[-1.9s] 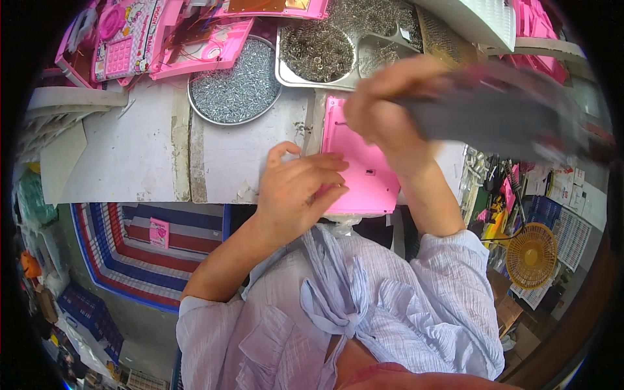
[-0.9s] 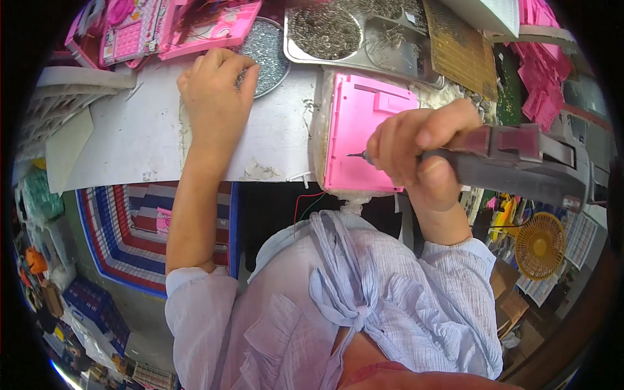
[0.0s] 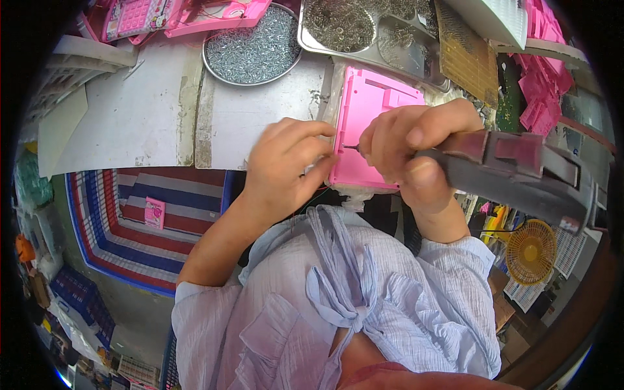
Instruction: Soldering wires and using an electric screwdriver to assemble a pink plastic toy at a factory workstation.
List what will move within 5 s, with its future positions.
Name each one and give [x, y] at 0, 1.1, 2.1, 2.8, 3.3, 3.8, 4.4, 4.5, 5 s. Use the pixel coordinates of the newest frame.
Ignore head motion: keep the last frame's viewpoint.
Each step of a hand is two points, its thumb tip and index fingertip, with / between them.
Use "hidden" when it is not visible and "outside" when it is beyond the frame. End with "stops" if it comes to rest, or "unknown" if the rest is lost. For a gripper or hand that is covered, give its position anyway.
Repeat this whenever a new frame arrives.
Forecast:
gray electric screwdriver: [497, 177] [520, 210] [465, 182] [478, 211] [493, 202] [511, 151] [518, 193] [496, 189] [509, 190]
left hand: [330, 159]/[326, 150] [339, 181]/[328, 180] [320, 160]/[315, 157] [326, 187]/[352, 157] [332, 172]/[362, 149] [367, 161]/[383, 139] unknown
right hand: [411, 170]/[417, 130] [502, 260]/[492, 190] [336, 166]/[361, 149] [403, 235]/[411, 190] [441, 213]/[453, 182] [489, 126]/[490, 115] [495, 164]/[494, 155] [472, 174]/[475, 166] [484, 184]/[483, 172]

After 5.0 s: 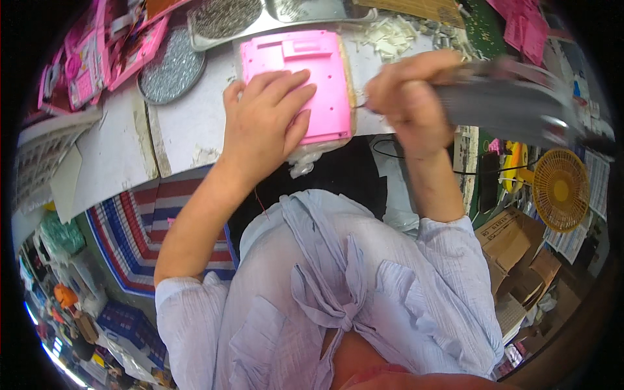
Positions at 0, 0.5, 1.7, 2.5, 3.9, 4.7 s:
gray electric screwdriver: [492, 102] [433, 28] hidden hidden hidden hidden
pink toy with closed back cover: [300, 88] [303, 91] [185, 224] stops
left hand: [302, 111]/[308, 89] [307, 56]/[300, 33] [237, 221]/[223, 212] [234, 206]/[231, 206] unknown
right hand: [409, 86]/[404, 74] [443, 0]/outside [275, 202]/[257, 191] [368, 162]/[368, 165] [362, 147]/[359, 139] [393, 135]/[383, 140]

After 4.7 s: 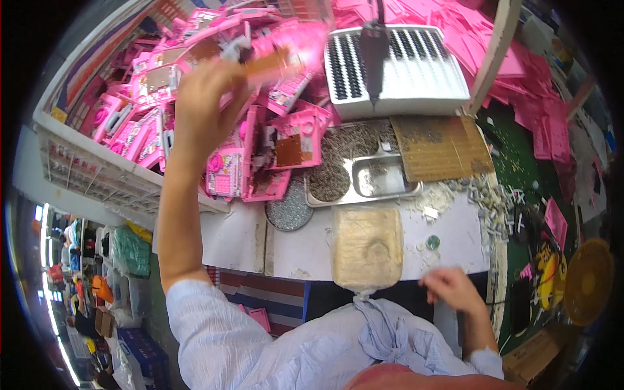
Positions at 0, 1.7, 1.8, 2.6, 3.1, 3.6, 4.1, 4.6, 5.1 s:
open pink toy casing with circuit board: [278, 60] [364, 247] stops
left hand: [247, 89]/[241, 82] [331, 262]/[341, 248] [331, 262]/[340, 247] [366, 258]/[370, 242] [367, 256]/[374, 240] [354, 277]/[373, 259] [329, 285]/[326, 281] [329, 314]/[334, 309] [336, 318]/[342, 309]
right hand: [428, 277]/[423, 282] [379, 240]/[378, 233] [377, 240]/[376, 234] [388, 251]/[379, 240] [388, 305]/[370, 290] [363, 308]/[356, 298] [356, 291]/[351, 267] [346, 294]/[345, 280] [342, 294]/[344, 283]

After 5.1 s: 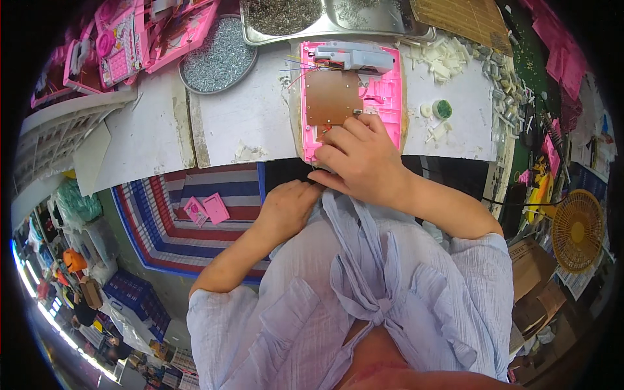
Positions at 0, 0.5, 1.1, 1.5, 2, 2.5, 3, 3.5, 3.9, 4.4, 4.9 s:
white plastic latch: hidden hidden hidden hidden hidden hidden [456, 74] [494, 133] [469, 106] [421, 145] [434, 150]
left hand: [310, 203]/[317, 190] [313, 171]/[314, 160] [320, 175]/[321, 165] [324, 169]/[326, 158] [317, 169]/[318, 158] [316, 168]/[316, 156] [355, 52]/[354, 46] [351, 22]/[338, 16] [382, 41]/[379, 32] [375, 123]/[391, 131] [389, 117]/[388, 113]
right hand: [320, 173]/[325, 157] [366, 142]/[367, 131] unknown

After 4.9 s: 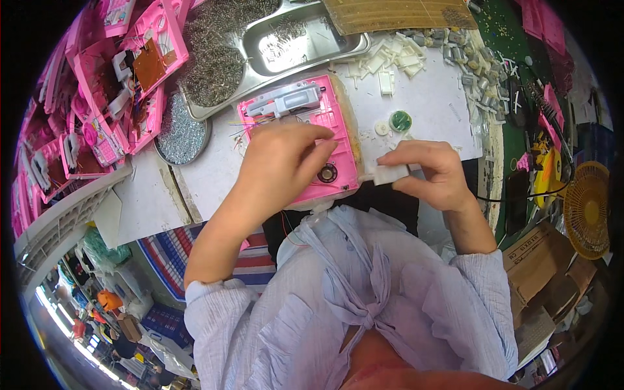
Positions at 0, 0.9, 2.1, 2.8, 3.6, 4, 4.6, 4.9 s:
white plastic latch: [388, 174] [385, 143] [325, 150] [331, 147] stops
small silver-gray cylindrical part: hidden hidden hidden [469, 83] [407, 114] [413, 114] [423, 95] [416, 123]
left hand: [331, 154]/[333, 148] [317, 144]/[313, 137] [307, 157]/[305, 151] [313, 173]/[316, 164] [362, 74]/[353, 71] outside [347, 15]/[350, 21] [320, 162]/[325, 150]
right hand: [390, 189]/[379, 163] [392, 156]/[387, 134] [344, 158]/[334, 143] [471, 87]/[469, 73] [401, 133]/[400, 96] [409, 130]/[410, 97] [419, 116]/[418, 82] [418, 134]/[408, 110]

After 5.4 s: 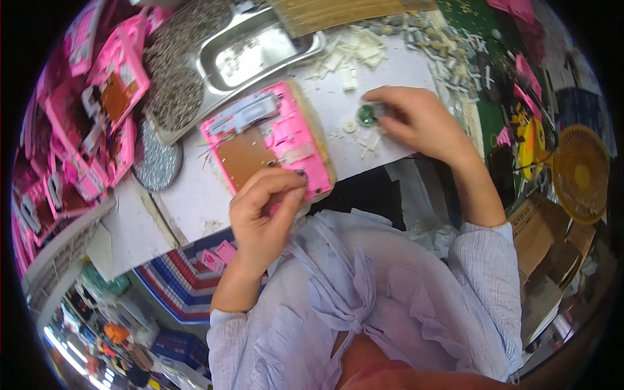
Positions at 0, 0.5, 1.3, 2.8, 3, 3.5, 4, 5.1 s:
small silver-gray cylindrical part: [377, 110] [316, 165] [315, 178] [295, 123] [295, 124] hidden hidden hidden
left hand: [300, 191]/[299, 181] [310, 185]/[295, 168] [297, 186]/[288, 180] [253, 166]/[242, 157] [238, 159]/[220, 148] [230, 160]/[223, 161] [211, 152]/[208, 159] [238, 160]/[232, 156]
right hand: [387, 121]/[369, 97] [325, 183]/[298, 150] [324, 189]/[310, 168] [308, 129]/[299, 113] [310, 127]/[302, 113] [262, 141]/[247, 131] [259, 134]/[246, 127] [258, 133]/[246, 127]

